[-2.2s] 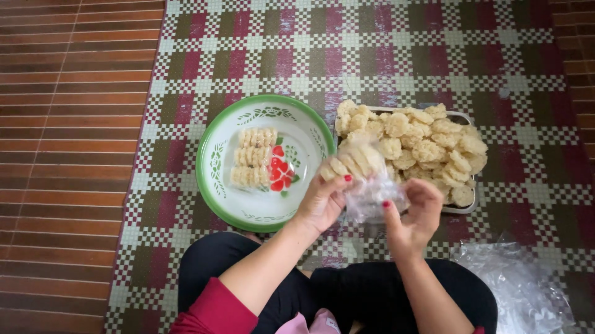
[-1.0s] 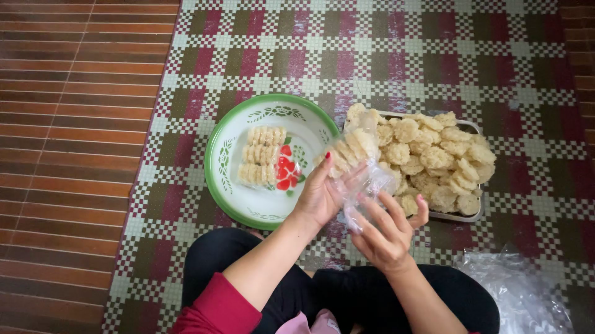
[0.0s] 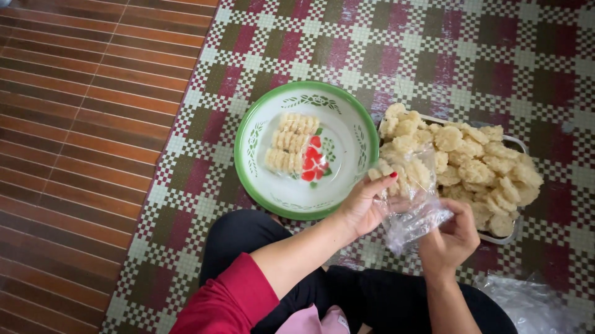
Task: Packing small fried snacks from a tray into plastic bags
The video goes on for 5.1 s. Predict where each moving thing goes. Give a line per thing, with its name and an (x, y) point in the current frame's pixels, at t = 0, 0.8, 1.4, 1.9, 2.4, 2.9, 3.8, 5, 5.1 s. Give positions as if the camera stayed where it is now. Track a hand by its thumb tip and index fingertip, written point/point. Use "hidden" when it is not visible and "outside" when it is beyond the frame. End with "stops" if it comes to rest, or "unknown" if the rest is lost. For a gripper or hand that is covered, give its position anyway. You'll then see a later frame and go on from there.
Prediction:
clear plastic bag of rice crackers: (407, 190) (408, 192) (409, 188) (409, 186) (406, 186) (408, 199) (409, 208) (371, 156) (371, 157)
round fried rice cracker: hidden hidden hidden hidden hidden hidden hidden (429, 203) (413, 210)
left hand: (393, 180)/(393, 172) (388, 175)/(394, 161) (392, 164)/(386, 161) (392, 164)/(387, 161) (383, 157)/(389, 158) (384, 165)/(399, 166) (389, 170)/(407, 173) (331, 122)/(358, 120) (336, 133)/(368, 115)
right hand: (426, 208)/(439, 202) (445, 220)/(463, 200) (429, 195)/(442, 179) (424, 192)/(433, 186) (420, 193)/(428, 181) (448, 192)/(438, 178) (496, 179)/(494, 178) (448, 217)/(450, 196) (428, 239)/(432, 209)

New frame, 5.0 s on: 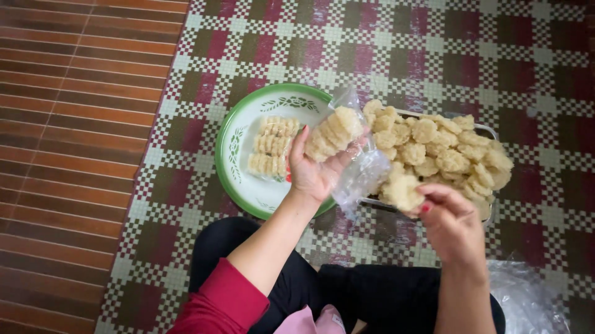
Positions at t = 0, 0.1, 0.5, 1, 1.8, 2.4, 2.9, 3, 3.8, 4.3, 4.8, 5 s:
clear plastic bag of rice crackers: (344, 150) (344, 151) (356, 157) (362, 161) (371, 164) (383, 160) (396, 171) (400, 172) (395, 185) (392, 189) (396, 194) (395, 197)
round fried rice cracker: (403, 192) (388, 200) (375, 187) (382, 170) (395, 156) (410, 155) (415, 162) (417, 163) (412, 166) (405, 171) (409, 173) (404, 175)
left hand: (303, 119)/(329, 116) (309, 129)/(338, 110) (323, 143)/(353, 127) (331, 156)/(357, 132) (336, 166)/(351, 127) (336, 177)/(359, 122) (346, 189)/(374, 128) (349, 191)/(374, 129) (364, 170)/(382, 137) (368, 181)/(384, 155) (371, 197)/(392, 146) (372, 196)/(389, 147)
right hand: (420, 205)/(421, 184) (403, 227)/(405, 197) (376, 204)/(386, 191) (387, 193)/(394, 189) (414, 186)/(424, 181) (438, 198)/(429, 200) (431, 186)/(442, 180) (425, 179)/(446, 177) (426, 186)/(436, 192) (413, 196)/(417, 205) (424, 199)/(428, 192) (418, 204)/(433, 191)

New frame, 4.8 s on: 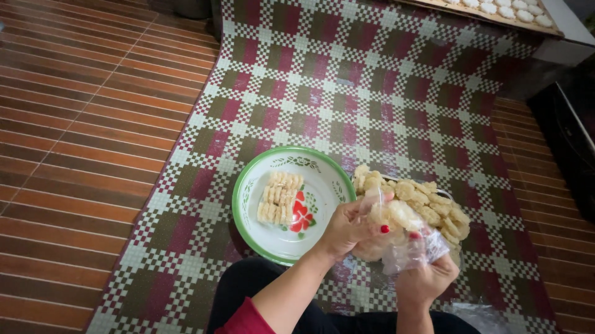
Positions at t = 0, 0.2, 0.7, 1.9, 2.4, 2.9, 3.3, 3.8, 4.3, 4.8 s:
clear plastic bag of rice crackers: (395, 232) (395, 234) (395, 232) (391, 211) (405, 200) (401, 202) (399, 202) (397, 213) (397, 228) (400, 215)
left hand: (383, 230)/(390, 194) (382, 230)/(388, 195) (370, 203)/(384, 192) (359, 187)/(380, 184) (384, 224)/(386, 180) (375, 204)/(383, 174) (374, 197)/(379, 189) (375, 198)/(378, 178) (385, 208)/(387, 202) (368, 203)/(378, 213)
right hand: (414, 237)/(417, 232) (411, 241)/(421, 231) (423, 233)/(423, 228) (399, 232)/(415, 193) (428, 205)/(442, 166) (398, 241)/(418, 198) (380, 233)/(425, 197) (374, 238)/(417, 218) (422, 208)/(421, 203) (405, 218)/(420, 196)

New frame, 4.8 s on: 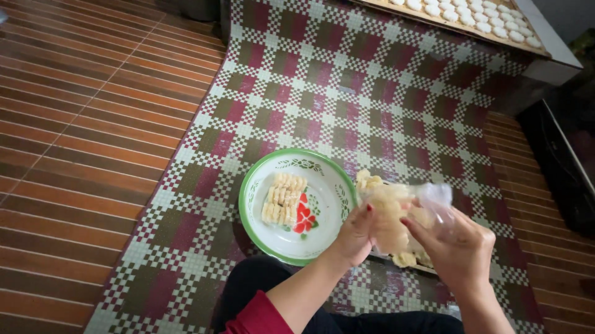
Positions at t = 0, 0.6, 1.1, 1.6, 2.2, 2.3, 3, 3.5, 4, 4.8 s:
clear plastic bag of rice crackers: (402, 218) (402, 220) (405, 228) (406, 229) (405, 230) (404, 231) (402, 236) (403, 237) (404, 236) (405, 226)
left hand: (369, 207)/(378, 216) (391, 221)/(399, 210) (395, 234)/(398, 207) (388, 217)/(391, 225) (403, 237)/(405, 243) (400, 233)/(398, 247) (405, 242)/(386, 250) (390, 220)/(388, 235) (397, 231)/(406, 218) (363, 196)/(389, 192)
right hand: (407, 221)/(422, 200) (416, 222)/(423, 216) (423, 219)/(427, 215) (426, 214)/(423, 215) (418, 224)/(418, 232) (416, 221)/(420, 217) (418, 221)/(417, 217) (425, 223)/(424, 215) (422, 226)/(424, 221) (422, 209)/(425, 218)

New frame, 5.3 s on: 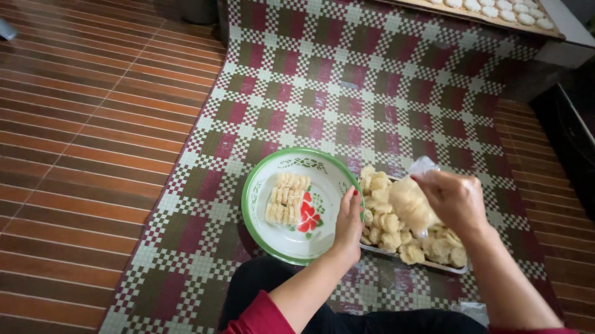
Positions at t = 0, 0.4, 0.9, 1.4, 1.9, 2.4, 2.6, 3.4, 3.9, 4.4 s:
clear plastic bag of rice crackers: (413, 200) (399, 195) (381, 206) (381, 172) (377, 198) (385, 203) stops
round fried rice cracker: hidden hidden hidden (383, 172) (370, 197) (382, 205) (382, 205) (393, 228) (382, 214) (375, 222)
left hand: (357, 190)/(353, 188) (352, 188)/(349, 187) (346, 183)/(364, 193) (307, 182)/(357, 169) (337, 188)/(348, 165) (347, 190)/(358, 171) (346, 192)/(353, 171) (345, 195)/(352, 166) stops
right hand: (419, 178)/(423, 184) (409, 164)/(420, 184) (391, 169)/(401, 190) (431, 169)/(421, 150) (419, 256)/(395, 237) (388, 223)/(395, 204) (390, 224)/(395, 213) (419, 237)/(411, 224) (398, 250)/(411, 259) (387, 242)/(402, 247)

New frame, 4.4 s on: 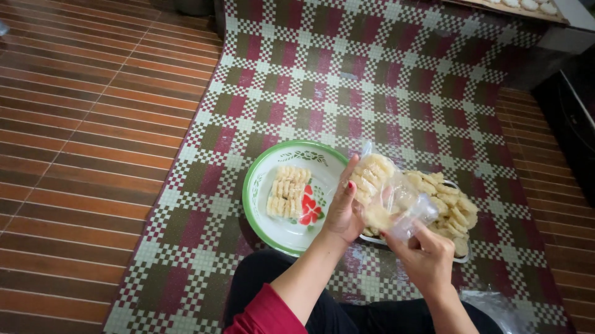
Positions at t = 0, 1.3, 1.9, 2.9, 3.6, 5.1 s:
clear plastic bag of rice crackers: (387, 195) (387, 197) (387, 197) (393, 200) (391, 203) (400, 209)
left hand: (352, 187)/(357, 157) (350, 183)/(360, 158) (361, 186)/(366, 162) (384, 218)/(373, 175) (379, 215)/(379, 176) (392, 226)/(380, 181)
right hand: (390, 235)/(405, 240) (409, 225)/(408, 222) (391, 228)/(402, 226) (384, 234)/(397, 225) (380, 240)/(380, 232) (385, 249)/(388, 231)

